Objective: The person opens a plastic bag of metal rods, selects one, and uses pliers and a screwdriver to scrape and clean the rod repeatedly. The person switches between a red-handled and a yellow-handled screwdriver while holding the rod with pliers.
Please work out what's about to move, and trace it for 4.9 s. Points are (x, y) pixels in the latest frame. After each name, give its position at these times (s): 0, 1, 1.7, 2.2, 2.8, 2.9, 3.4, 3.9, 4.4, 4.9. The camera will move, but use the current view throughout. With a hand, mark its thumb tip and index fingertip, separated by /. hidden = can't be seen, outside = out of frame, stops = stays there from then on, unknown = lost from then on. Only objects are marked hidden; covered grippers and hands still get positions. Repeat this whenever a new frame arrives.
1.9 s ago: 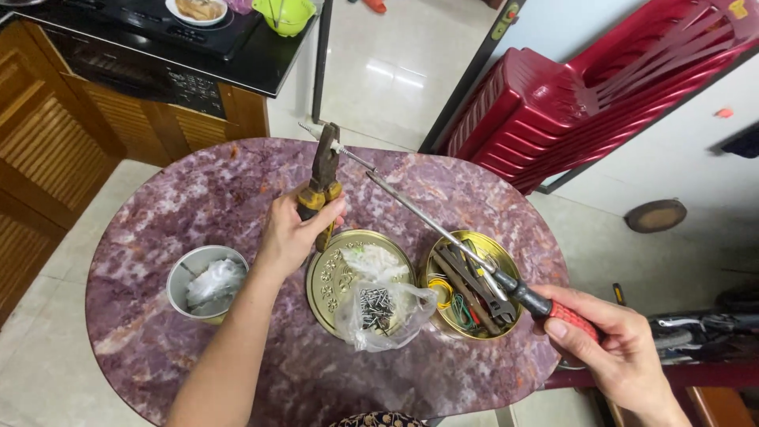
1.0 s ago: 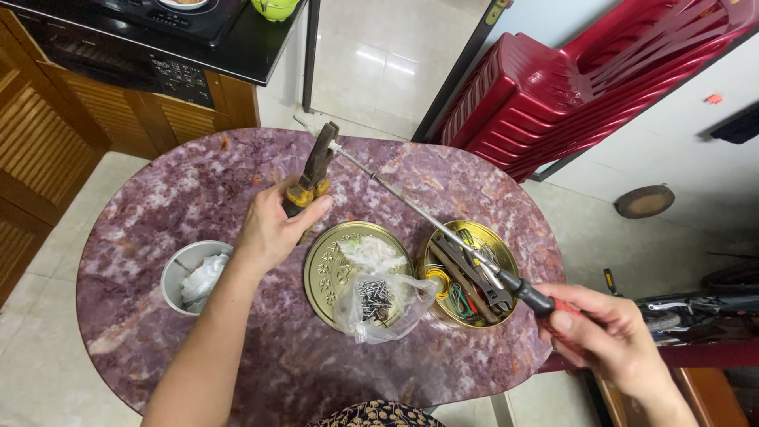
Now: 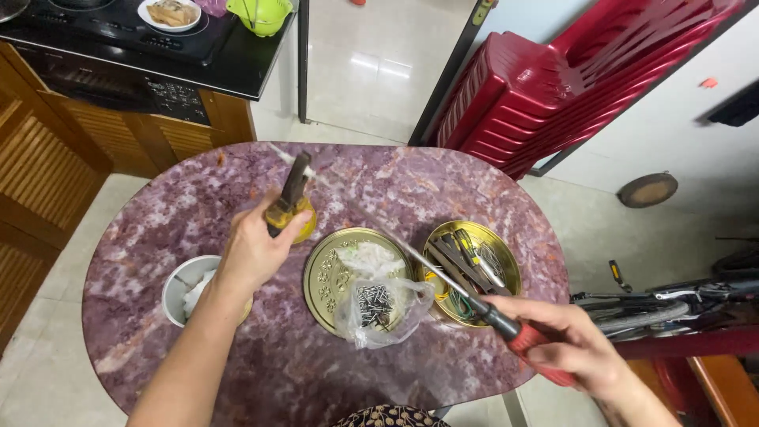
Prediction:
yellow and black pliers: (286, 206) (291, 205) (289, 191) (285, 193) (281, 200) (281, 195) (294, 204) (289, 206) (280, 194) (274, 190)
red-handled screwdriver: (486, 312) (476, 305) (468, 259) (472, 273) (474, 252) (482, 258) (477, 259) (480, 282) (461, 248) (466, 247)
metal screw rod with white plastic anchor: (311, 173) (319, 180) (305, 153) (303, 159) (296, 164) (301, 162) (313, 169) (310, 178) (299, 157) (290, 155)
left hand: (306, 219)/(291, 218) (307, 218)/(296, 196) (309, 205)/(304, 206) (305, 209)/(298, 200) (300, 212)/(298, 221) (300, 209)/(292, 207) (307, 219)/(304, 224) (311, 222)/(300, 212) (297, 206)/(291, 206) (299, 203)/(294, 202)
right hand: (532, 361)/(485, 302) (505, 326)/(461, 315) (499, 304)/(491, 256) (531, 305)/(486, 301) (532, 277)/(512, 252) (540, 290)/(513, 251) (500, 277)/(501, 252) (529, 302)/(496, 282) (482, 293)/(492, 254) (497, 287)/(498, 258)

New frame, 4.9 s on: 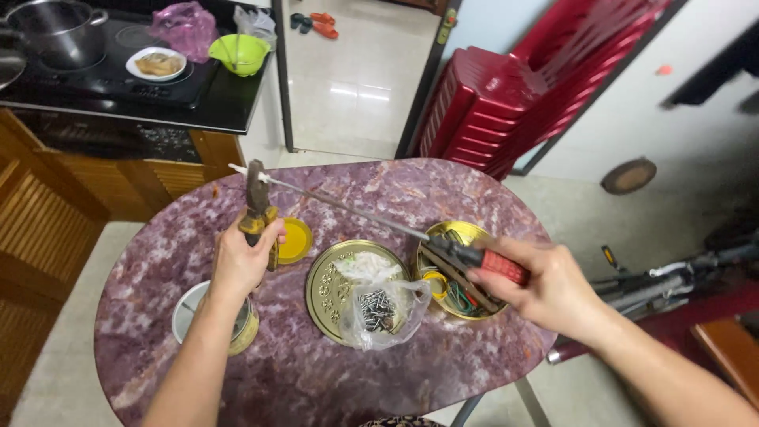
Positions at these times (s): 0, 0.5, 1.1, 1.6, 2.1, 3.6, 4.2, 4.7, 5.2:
yellow and black pliers: (257, 213) (281, 204) (361, 190) (339, 194) (357, 210) (363, 211) (349, 210) (358, 217) (345, 212)
red-handled screwdriver: (441, 244) (433, 216) (503, 229) (486, 232) (483, 218) (512, 224) (499, 249) (500, 218) (496, 239)
metal screw rod with white plastic anchor: (269, 179) (280, 168) (371, 159) (345, 159) (360, 175) (376, 175) (359, 182) (369, 184) (353, 182)
left hand: (283, 223)/(278, 223) (305, 208)/(312, 213) (381, 203)/(383, 218) (361, 200)/(365, 211) (382, 215)/(379, 222) (385, 223)/(379, 227) (370, 220)/(362, 215) (383, 228)/(376, 232) (373, 218)/(364, 220)
right hand: (474, 278)/(471, 251) (480, 229)/(474, 204) (543, 274)/(526, 253) (518, 246)/(501, 266) (523, 251)/(509, 225) (567, 253)/(538, 225) (542, 287)/(508, 259) (574, 252)/(521, 222) (535, 225)/(514, 247)

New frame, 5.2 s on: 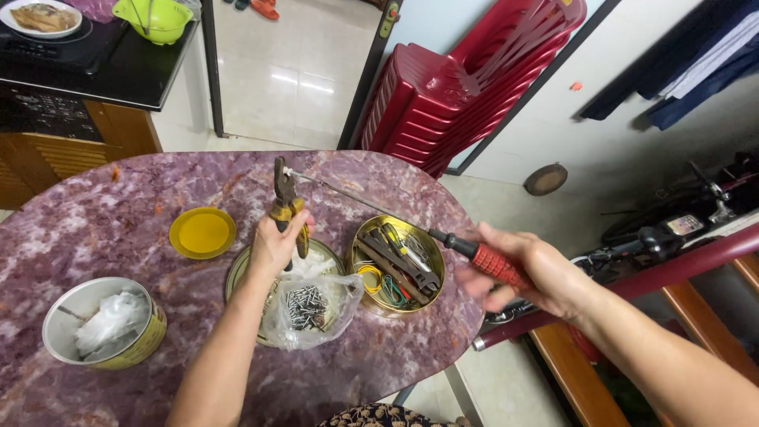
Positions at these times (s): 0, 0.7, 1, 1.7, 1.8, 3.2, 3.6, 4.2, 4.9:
yellow and black pliers: (286, 205) (291, 207) (286, 208) (301, 209) (298, 208) (315, 209) (292, 207) (320, 231) (319, 240)
red-handled screwdriver: (441, 237) (437, 219) (446, 249) (447, 198) (450, 200) (461, 193) (434, 258) (423, 255) (423, 255)
metal screw rod with white plastic anchor: (295, 173) (301, 174) (302, 178) (305, 175) (300, 173) (338, 183) (299, 170) (346, 205) (343, 214)
left hand: (317, 212)/(307, 214) (320, 215)/(310, 222) (319, 219)/(309, 218) (333, 211)/(327, 218) (325, 207)/(325, 218) (330, 229)/(322, 227) (314, 206)/(318, 218) (334, 242)/(319, 230) (330, 254)/(316, 240)
right hand: (478, 224)/(457, 245) (477, 227)/(477, 209) (473, 258)/(473, 288) (486, 197)/(502, 171) (483, 193)/(491, 186) (498, 172)/(484, 172) (439, 267)/(451, 271) (374, 206)/(363, 219) (360, 227)/(357, 218)

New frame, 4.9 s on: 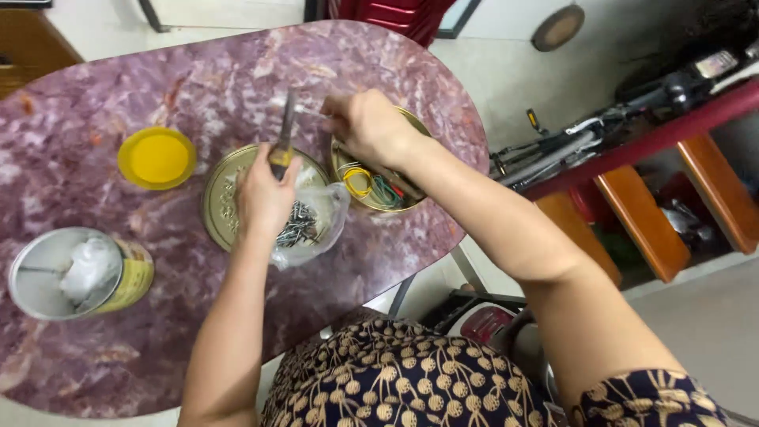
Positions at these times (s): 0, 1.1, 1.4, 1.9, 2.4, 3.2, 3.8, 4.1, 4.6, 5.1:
yellow and black pliers: (282, 148) (276, 159) (297, 162) (304, 164) (283, 153) (272, 137) (312, 140) (258, 140) (154, 109) (170, 105)
red-handled screwdriver: (394, 178) (637, 17) hidden hidden hidden hidden hidden hidden (408, 122) (409, 129)
metal screw rod with white plastic anchor: (302, 110) (265, 105) (282, 109) (287, 112) (265, 100) (255, 82) (317, 85) (238, 82) (152, 52) (163, 48)
left hand: (300, 164)/(280, 148) (302, 156)/(305, 167) (321, 159)/(333, 166) (326, 162)/(335, 169) (307, 151)/(316, 153) (299, 137)/(310, 149) (333, 147)/(310, 148) (281, 134)/(249, 156) (194, 115)/(191, 123) (208, 110)/(220, 122)
right hand: (326, 125)/(321, 114) outside/(635, 21) outside outside outside/(618, 5) outside outside (726, 6)/outside (459, 128)/(416, 110) (460, 157)/(409, 106)

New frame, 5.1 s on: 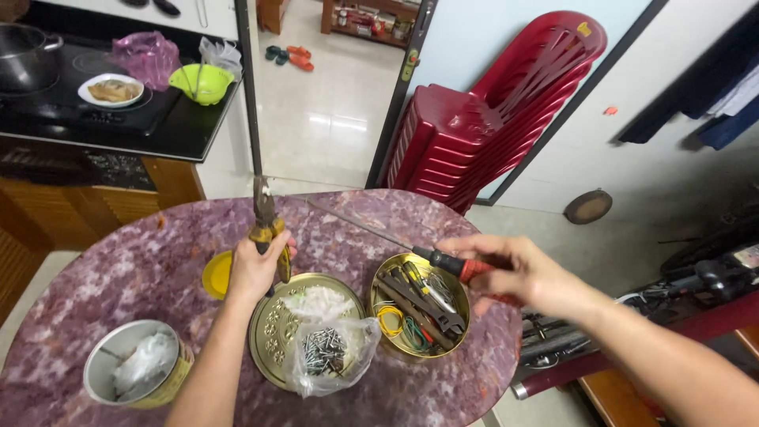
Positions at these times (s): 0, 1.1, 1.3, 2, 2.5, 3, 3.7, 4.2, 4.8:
yellow and black pliers: (266, 228) (337, 243) (329, 250) (330, 260) (321, 257) (322, 258) (314, 260) (308, 259) (302, 264)
red-handled screwdriver: (427, 254) (485, 303) (469, 274) (466, 302) (434, 276) (444, 260) (446, 282) (423, 268) (413, 269)
metal screw rod with white plastic anchor: (276, 193) (358, 221) (347, 223) (350, 233) (338, 228) (339, 227) (335, 230) (324, 226) (318, 231)
left hand: (290, 234)/(294, 244) (356, 257)/(348, 250) (346, 261)/(340, 265) (347, 271)/(342, 278) (341, 265)/(335, 270) (335, 267)/(333, 282) (326, 271)/(323, 276) (325, 268)/(321, 270) (319, 270)/(316, 282)
right hand: (472, 291)/(436, 249) (535, 337)/(495, 319) (510, 308)/(493, 277) (504, 346)/(479, 315) (484, 320)/(453, 270) (501, 284)/(466, 252) (489, 323)/(477, 290) (484, 287)/(462, 255) (467, 296)/(444, 272)

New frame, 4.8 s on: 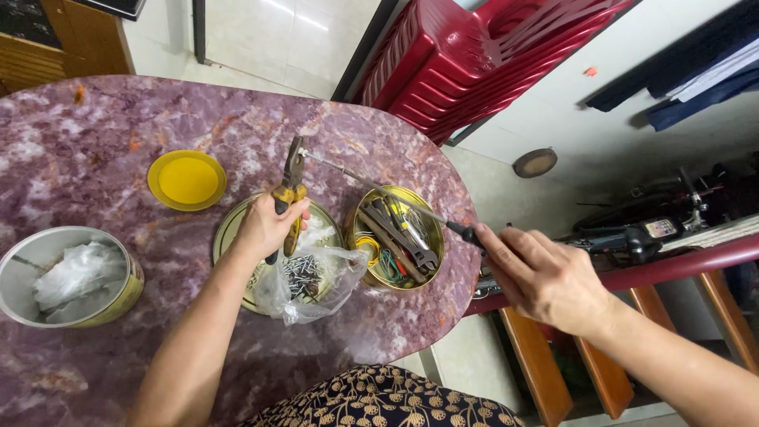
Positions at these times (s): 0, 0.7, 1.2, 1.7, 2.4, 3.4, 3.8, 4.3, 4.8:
yellow and black pliers: (288, 191) (276, 192) (284, 192) (288, 194) (287, 197) (309, 219) (307, 217) (317, 201) (358, 204)
red-handled screwdriver: (459, 230) (445, 215) (455, 222) (450, 215) (452, 220) (442, 219) stops
yellow-handled screwdriver: (401, 217) (401, 217) (401, 217) (401, 217) (401, 217) (401, 217) (379, 183) (493, 173) (528, 192)
metal screw rod with white plastic anchor: (311, 157) (292, 154) (302, 157) (305, 156) (305, 158) (310, 184) (310, 183) (324, 164) (371, 167)
left hand: (308, 202)/(302, 214) (304, 202)/(295, 207) (312, 204)/(302, 212) (315, 206)/(307, 210) (315, 212)/(307, 223) (327, 227)/(328, 242) (326, 226)/(327, 240) (339, 214)/(338, 225) (380, 217)/(374, 216)
right hand: (492, 260)/(475, 233) (502, 233)/(494, 210) (503, 223)/(493, 243) (488, 248)/(494, 220) (490, 245)/(485, 227) (364, 231)/(369, 228) (345, 198)/(356, 192) (492, 188)/(487, 183) (531, 211)/(516, 192)

